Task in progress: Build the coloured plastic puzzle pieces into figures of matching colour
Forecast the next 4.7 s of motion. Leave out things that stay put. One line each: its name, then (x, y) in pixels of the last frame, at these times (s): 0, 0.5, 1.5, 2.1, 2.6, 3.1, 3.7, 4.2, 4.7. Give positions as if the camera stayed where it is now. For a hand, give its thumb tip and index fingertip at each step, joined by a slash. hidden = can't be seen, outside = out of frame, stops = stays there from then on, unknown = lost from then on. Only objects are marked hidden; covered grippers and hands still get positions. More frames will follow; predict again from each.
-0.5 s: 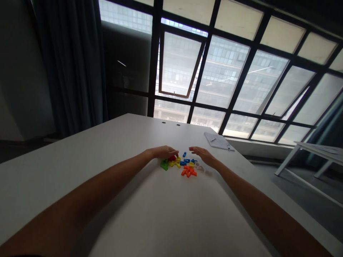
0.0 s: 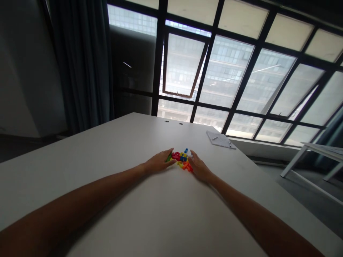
pile of coloured plastic puzzle pieces: (181, 161) (181, 163) (140, 154) (129, 153) (127, 156) stops
left hand: (176, 160)/(174, 148) (176, 176)/(177, 152) (166, 168)/(168, 154) (155, 155)/(155, 152) (166, 174)/(168, 163) (166, 187)/(170, 167) (167, 187)/(171, 167) (169, 185)/(172, 165) unknown
right hand: (189, 157)/(190, 151) (180, 151)/(178, 150) (173, 145)/(170, 146) (203, 167)/(199, 163) (200, 167)/(196, 163) (187, 187)/(187, 170) (202, 168)/(198, 166) (188, 182)/(190, 168) (189, 181)/(190, 168)

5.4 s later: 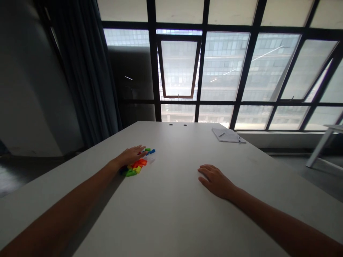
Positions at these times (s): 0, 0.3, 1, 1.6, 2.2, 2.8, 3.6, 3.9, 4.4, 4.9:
pile of coloured plastic puzzle pieces: (137, 163) (139, 165) (174, 180) (178, 181) (182, 191) stops
blue plastic puzzle piece: hidden hidden hidden hidden (197, 177) (190, 157) (186, 163) (186, 162) (209, 152) (209, 150)
left hand: (146, 152)/(146, 147) (151, 154)/(152, 149) (160, 160)/(161, 157) (176, 181)/(179, 164) (181, 166)/(184, 165) (184, 161)/(184, 156) (184, 164)/(185, 162) (184, 165)/(184, 162) (183, 163)/(183, 165) (183, 164)/(183, 165)
right hand: (200, 178)/(197, 170) (200, 179)/(197, 168) (199, 177)/(197, 166) (196, 188)/(193, 167) (201, 174)/(194, 174) (192, 160)/(191, 154) (188, 165)/(187, 161) (189, 165)/(187, 161) (212, 154)/(211, 153) (210, 155)/(208, 149)

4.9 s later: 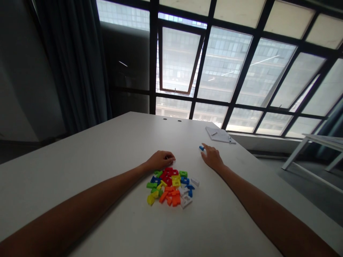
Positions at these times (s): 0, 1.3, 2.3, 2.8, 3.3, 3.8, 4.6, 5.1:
green plastic puzzle piece: (183, 173) (178, 161) (178, 159) (178, 156) (158, 149) (157, 146) stops
red rounded plastic puzzle piece: hidden (174, 172) (174, 172) (174, 172) (174, 172) (174, 172) (176, 163) (176, 162)
left hand: (174, 159)/(175, 161) (177, 165)/(177, 160) (176, 162)/(176, 157) (176, 159)/(175, 154) (159, 152)/(156, 148) (159, 152)/(160, 147) (172, 169)/(174, 160) (174, 166)/(174, 162)
right hand: (202, 153)/(200, 146) (180, 159)/(182, 160) (181, 164)/(181, 158) (181, 163)/(181, 155) (182, 163)/(180, 160) (179, 168)/(175, 167) (179, 166)/(179, 162) (180, 167)/(178, 161)

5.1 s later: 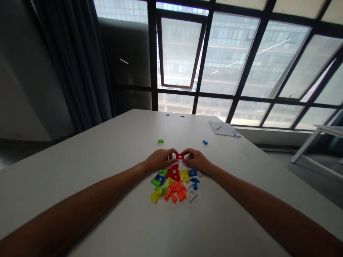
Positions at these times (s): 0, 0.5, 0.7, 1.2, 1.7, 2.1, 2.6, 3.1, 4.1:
green plastic puzzle piece: (160, 141) (160, 141) (160, 141) (160, 141) (160, 141) (160, 141) (160, 141) (160, 141) (164, 151)
red rounded plastic puzzle piece: (180, 156) (180, 157) (180, 157) (180, 155) (188, 151) (187, 151) (183, 147) (181, 145) (170, 136)
left hand: (177, 160)/(178, 156) (177, 161)/(177, 155) (177, 161)/(177, 155) (177, 160)/(178, 153) (175, 160)/(177, 158) (175, 160)/(177, 158) (176, 160)/(177, 158) (186, 157)/(186, 149) (161, 149)/(164, 149)
right hand: (183, 161)/(181, 156) (183, 162)/(181, 156) (183, 161)/(182, 156) (184, 159)/(182, 155) (195, 152)/(190, 149) (193, 154)/(188, 151) (191, 156)/(184, 149) (189, 155)/(184, 151) (196, 151)/(195, 143)

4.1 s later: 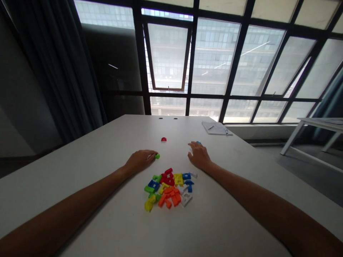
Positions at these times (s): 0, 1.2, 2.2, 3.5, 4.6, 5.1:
red plastic puzzle piece: (168, 171) (168, 171) (171, 179) (174, 158) (172, 149) (166, 141)
left hand: (155, 155)/(157, 154) (159, 159)/(163, 157) (172, 180)/(169, 179) (174, 164)/(172, 158) (171, 165)/(172, 166) (171, 166)/(172, 167)
right hand: (190, 153)/(188, 145) (197, 158)/(194, 157) (186, 169)/(182, 171) (177, 159)/(175, 157) (174, 151)/(172, 150) (174, 149)/(170, 144)

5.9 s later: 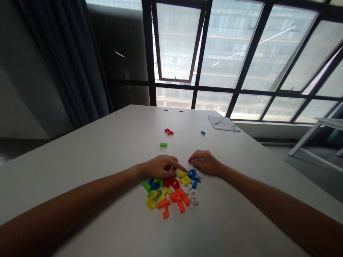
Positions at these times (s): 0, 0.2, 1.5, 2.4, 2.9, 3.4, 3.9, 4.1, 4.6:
yellow plastic puzzle piece: (182, 173) (183, 172) (181, 158) (181, 158) (192, 145) (192, 144) (187, 132) stops
left hand: (177, 175)/(184, 173) (179, 174)/(182, 171) (181, 162)/(180, 158) (181, 163)/(181, 157) (179, 159)/(179, 147) (179, 159)/(181, 154) (178, 159)/(180, 156) (177, 159)/(181, 157) (176, 171)/(180, 169)
right hand: (192, 162)/(189, 163) (193, 161)/(188, 161) (183, 165)/(185, 159) (186, 164)/(183, 155) (196, 149)/(196, 141) (196, 149)/(193, 143) (187, 136)/(191, 128) (190, 138)/(193, 132) (195, 151)/(193, 150)

